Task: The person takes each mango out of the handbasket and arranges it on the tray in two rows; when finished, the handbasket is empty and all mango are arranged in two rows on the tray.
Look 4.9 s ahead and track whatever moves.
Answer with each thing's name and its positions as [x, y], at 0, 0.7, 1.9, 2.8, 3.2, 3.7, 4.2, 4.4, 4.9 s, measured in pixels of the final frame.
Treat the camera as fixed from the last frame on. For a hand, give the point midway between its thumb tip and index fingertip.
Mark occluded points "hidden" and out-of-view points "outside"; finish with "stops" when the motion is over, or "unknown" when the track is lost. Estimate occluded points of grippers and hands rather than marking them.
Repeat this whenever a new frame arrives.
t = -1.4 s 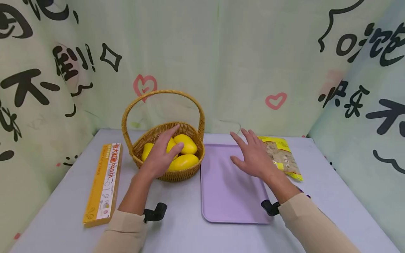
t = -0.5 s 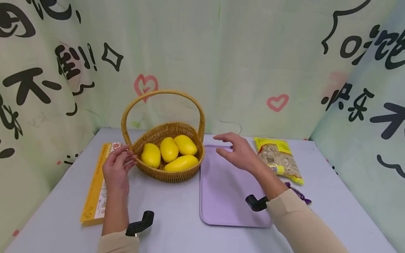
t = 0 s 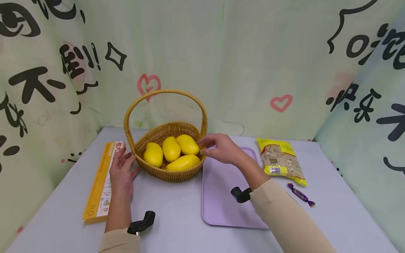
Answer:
yellow mango: [184, 163] [184, 163] [176, 161] [185, 145] [208, 145] [222, 150] [221, 155] [219, 155] [214, 156]
right hand: [205, 148] [191, 158] [184, 161] [194, 144] [217, 142] [229, 146] [227, 151] [225, 152] [220, 152]

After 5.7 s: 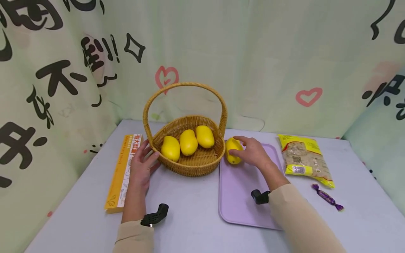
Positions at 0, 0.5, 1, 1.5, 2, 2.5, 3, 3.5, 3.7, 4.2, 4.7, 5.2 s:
yellow mango: [205, 136] [205, 136] [205, 136] [204, 136] [204, 136] [204, 138] [202, 137] [202, 130] [200, 129] [199, 128] [201, 130] [210, 132]
right hand: [237, 144] [233, 136] [213, 133] [204, 133] [204, 133] [205, 139] [206, 136] [207, 132] [205, 133] [203, 132] [205, 134] [214, 137]

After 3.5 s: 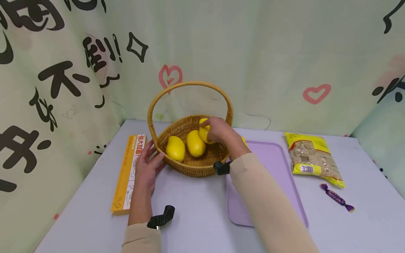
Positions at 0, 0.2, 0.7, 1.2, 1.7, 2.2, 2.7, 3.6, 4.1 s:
yellow mango: [207, 131] [206, 130] [204, 128] [207, 131] [216, 133] [227, 143] [245, 151] [268, 151] [268, 154]
right hand: [212, 132] [209, 132] [207, 132] [210, 134] [219, 138] [232, 147] [248, 154] [268, 154] [268, 155]

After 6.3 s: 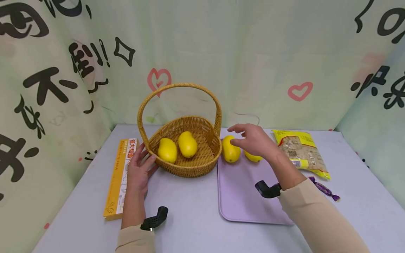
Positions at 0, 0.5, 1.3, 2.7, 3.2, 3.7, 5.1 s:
yellow mango: [187, 144] [187, 144] [187, 144] [188, 142] [192, 138] [195, 136] [218, 145]
right hand: [235, 136] [219, 134] [195, 138] [192, 139] [195, 135] [198, 133] [223, 141]

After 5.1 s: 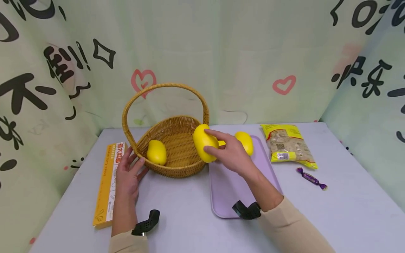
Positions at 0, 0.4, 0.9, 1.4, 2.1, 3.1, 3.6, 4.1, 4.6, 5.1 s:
yellow mango: [206, 143] [212, 151] [221, 159] [226, 174] [226, 184] [225, 182] stops
right hand: [210, 139] [217, 146] [226, 153] [229, 166] [227, 178] [229, 173] [225, 160] [217, 146] [205, 138] [192, 133]

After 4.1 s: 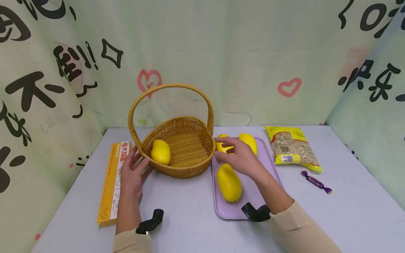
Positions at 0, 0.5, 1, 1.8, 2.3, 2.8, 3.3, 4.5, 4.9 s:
yellow mango: [161, 153] [161, 153] [161, 153] [161, 153] [161, 152] [163, 150] [167, 142] [191, 142] [202, 145]
right hand: [221, 147] [209, 139] [196, 134] [177, 138] [168, 145] [169, 142] [173, 135] [196, 135] [208, 138]

